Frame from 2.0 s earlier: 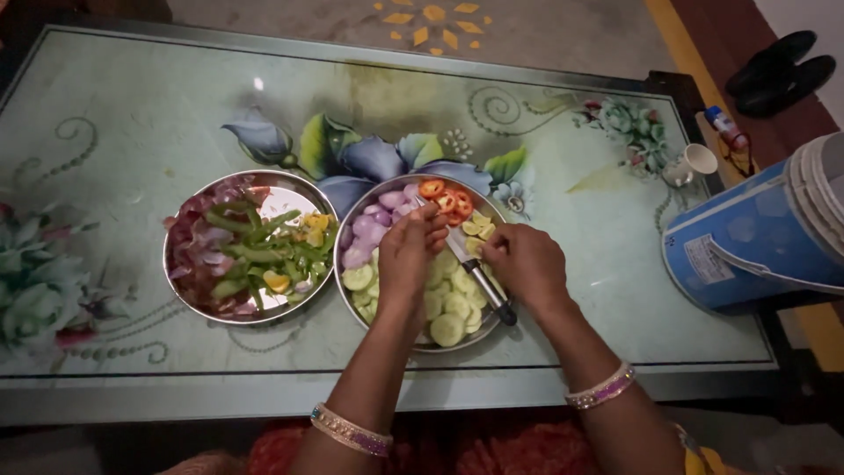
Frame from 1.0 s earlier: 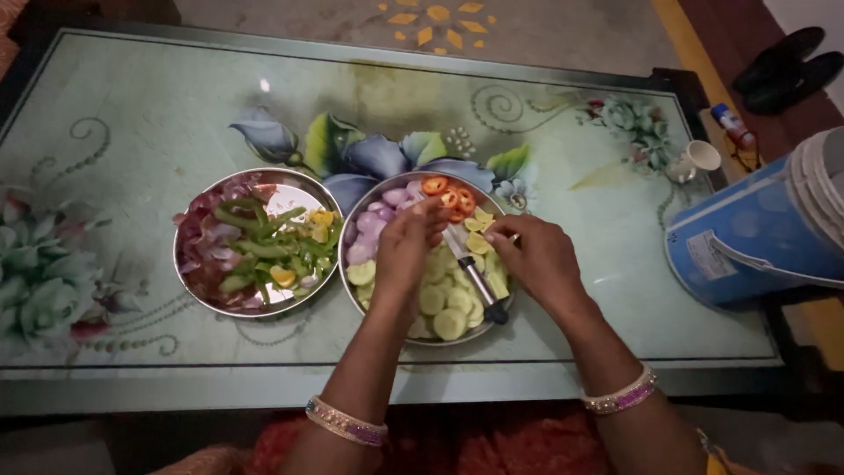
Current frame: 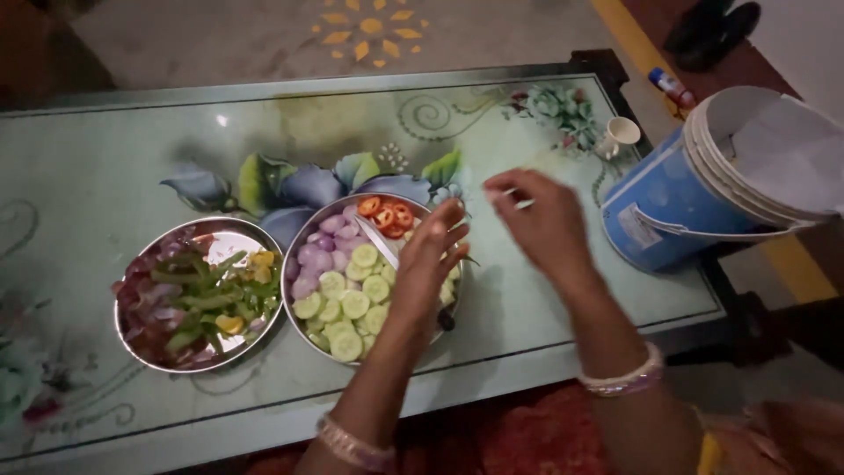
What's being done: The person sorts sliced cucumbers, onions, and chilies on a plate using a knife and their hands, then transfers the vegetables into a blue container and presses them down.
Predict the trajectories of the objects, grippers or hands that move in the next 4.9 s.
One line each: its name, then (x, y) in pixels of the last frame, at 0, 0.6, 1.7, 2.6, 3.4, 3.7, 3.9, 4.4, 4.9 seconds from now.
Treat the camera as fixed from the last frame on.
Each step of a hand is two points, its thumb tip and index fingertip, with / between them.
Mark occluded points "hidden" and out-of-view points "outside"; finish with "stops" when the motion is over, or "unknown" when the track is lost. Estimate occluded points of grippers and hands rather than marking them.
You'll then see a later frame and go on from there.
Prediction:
blue plastic bucket: (719, 182) (730, 179) (472, 153) stops
round steel plate for peels: (199, 294) (199, 294) (199, 294) (222, 287) (223, 207) (284, 138) (360, 64) (443, 42) (460, 50)
pile of vegetable peels: (193, 298) (193, 298) (193, 298) (226, 290) (216, 210) (276, 142) (354, 68) (438, 39) (455, 57)
left hand: (439, 224)/(453, 204) (656, 150)/(658, 134) (392, 135)/(387, 109) (154, 252)/(151, 223) (76, 281)/(55, 260) (208, 186)/(199, 160) (290, 101)/(278, 58) (374, 60)/(367, 27) (383, 57)/(382, 20)
right hand: (496, 195)/(494, 185) outside (603, 82)/(602, 55) (279, 234)/(281, 226) (315, 171)/(317, 159) (390, 114)/(384, 99) (463, 63)/(457, 41) (529, 22)/outside (434, 23)/outside

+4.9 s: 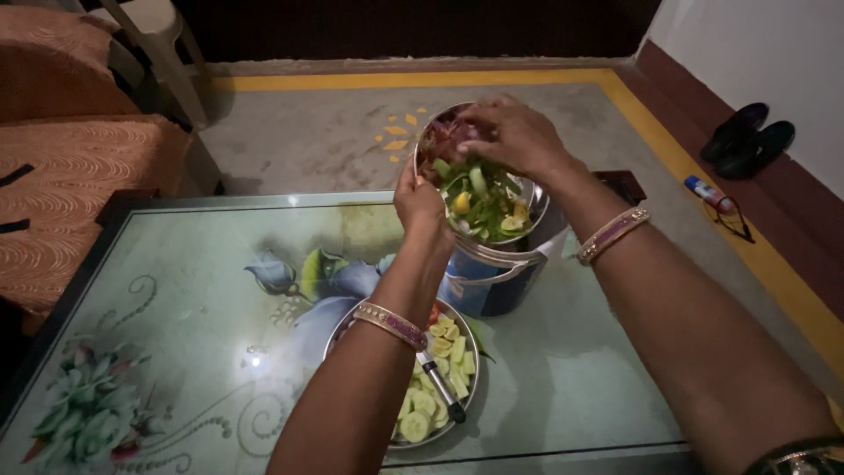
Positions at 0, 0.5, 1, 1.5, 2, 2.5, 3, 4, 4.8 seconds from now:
round steel plate for peels: (481, 174) (475, 172) (472, 169) (475, 171) (478, 171) (491, 174) (492, 175) (472, 167) (447, 183)
pile of vegetable peels: (475, 182) (475, 181) (471, 184) (471, 186) (481, 189) (486, 202) (493, 212) (486, 193) (467, 201)
left hand: (422, 175)/(424, 148) (421, 173)/(423, 150) (416, 173)/(416, 148) (418, 172)/(416, 149) (421, 171)/(422, 148) (436, 168)/(435, 142) (433, 171)/(434, 148) (416, 177)/(417, 154) (385, 187)/(389, 172)
right hand: (462, 153)/(463, 117) (485, 166)/(495, 137) (498, 175)/(512, 159) (508, 197)/(511, 187) (515, 160)/(518, 156) (448, 146)/(451, 134) (458, 195)/(454, 168) (501, 155)/(495, 141) (550, 193)/(543, 190)

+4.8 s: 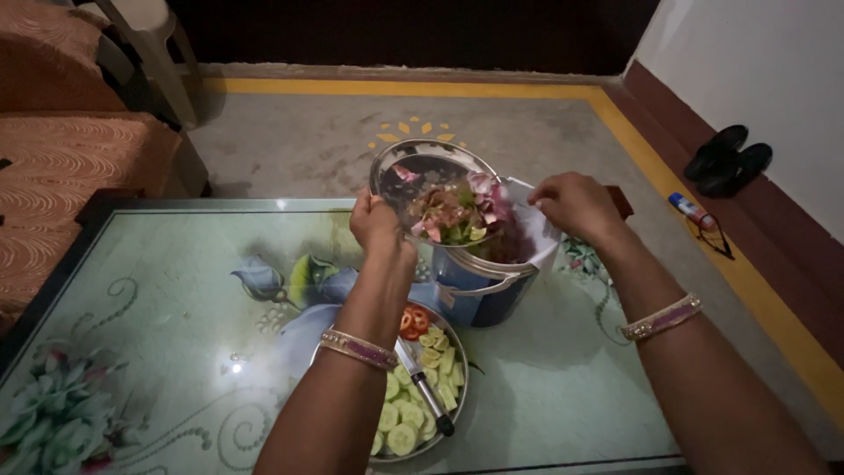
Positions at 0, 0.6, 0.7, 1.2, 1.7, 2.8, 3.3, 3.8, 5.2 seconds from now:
round steel plate for peels: (439, 193) (437, 194) (439, 196) (444, 198) (457, 204) (499, 210) (493, 215) stops
pile of vegetable peels: (459, 211) (451, 210) (451, 210) (447, 209) (460, 211) (502, 216) (493, 237) stops
left hand: (377, 195)/(383, 180) (381, 199)/(382, 184) (387, 200)/(384, 186) (395, 202)/(391, 186) (414, 212)/(406, 192) (435, 214)/(434, 195) (432, 199)/(414, 176) (461, 186)/(452, 153) (462, 204)/(475, 185)
right hand: (541, 205)/(534, 202) (513, 213)/(517, 201) (498, 210)/(503, 197) (488, 208)/(468, 202) (524, 149)/(523, 141) (568, 195)/(563, 195) (576, 173)/(573, 170) (535, 189)/(515, 193) (507, 189)/(503, 167)

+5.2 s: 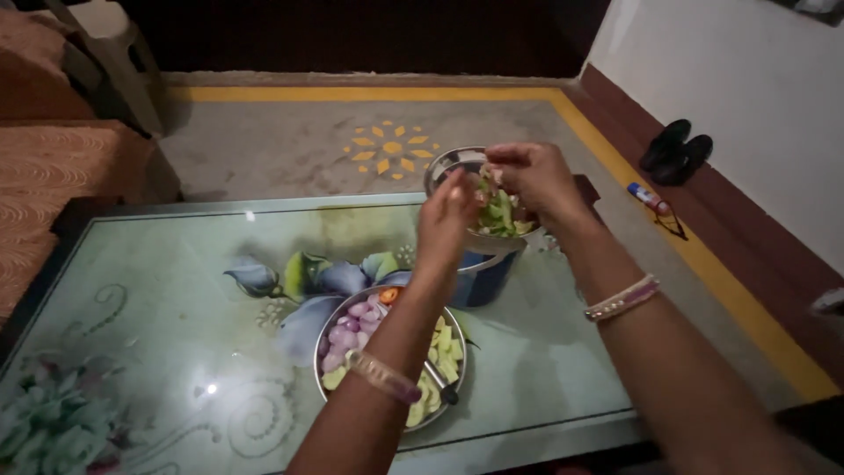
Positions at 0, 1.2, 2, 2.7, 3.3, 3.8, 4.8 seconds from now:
left hand: (457, 187)/(466, 170) (479, 173)/(485, 142) (471, 148)/(467, 121) (480, 176)/(473, 142) (465, 138)/(470, 132) (520, 163)/(512, 138) (472, 135)/(479, 140)
right hand: (496, 172)/(491, 153) (494, 189)/(492, 166) (512, 164)/(521, 160) (526, 143)/(499, 151) (495, 172)/(493, 146) (521, 128)/(488, 134) (505, 143)/(490, 153)

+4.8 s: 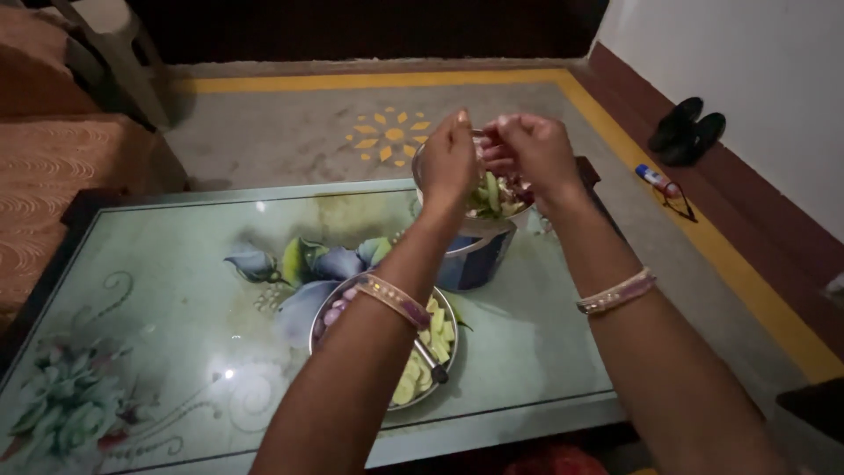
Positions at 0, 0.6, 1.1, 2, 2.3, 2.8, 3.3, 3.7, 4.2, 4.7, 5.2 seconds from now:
left hand: (464, 115)/(473, 120) (484, 148)/(472, 104) (491, 135)/(474, 92) (462, 139)/(449, 116) (514, 137)/(491, 102) (435, 122)/(474, 142) (423, 121)/(448, 130) (422, 134)/(450, 144) (459, 162)/(455, 136) (474, 146)/(466, 115) (479, 143)/(461, 110)
right hand: (498, 122)/(483, 133) (499, 132)/(483, 115) (494, 137)/(483, 141) (500, 114)/(480, 117) (501, 129)/(483, 138) (477, 148)/(462, 115) (480, 161)/(461, 124) (461, 199)/(451, 165) (487, 145)/(475, 128) (494, 157)/(483, 139) (486, 153)/(481, 126)

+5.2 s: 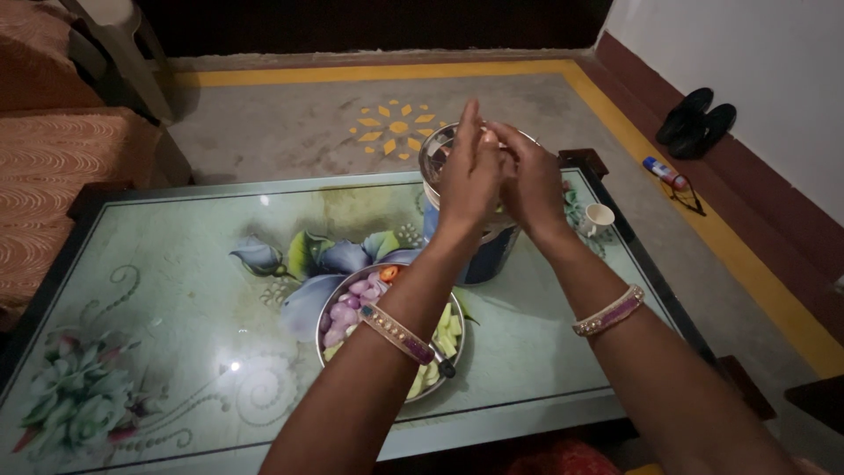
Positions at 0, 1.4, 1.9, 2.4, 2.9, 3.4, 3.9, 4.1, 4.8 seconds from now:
left hand: (488, 137)/(469, 103) (470, 155)/(454, 121) (476, 165)/(481, 137) (430, 158)/(434, 133) (458, 160)/(459, 141) (470, 163)/(459, 124) (466, 170)/(454, 134) (460, 168)/(447, 135) (459, 167)/(443, 135)
right hand: (495, 147)/(490, 120) (544, 88)/(505, 103) (526, 104)/(499, 120) (529, 133)/(520, 124) (505, 154)/(515, 146) (491, 154)/(492, 119) (480, 166)/(490, 135) (477, 168)/(488, 136) (473, 170)/(485, 138)

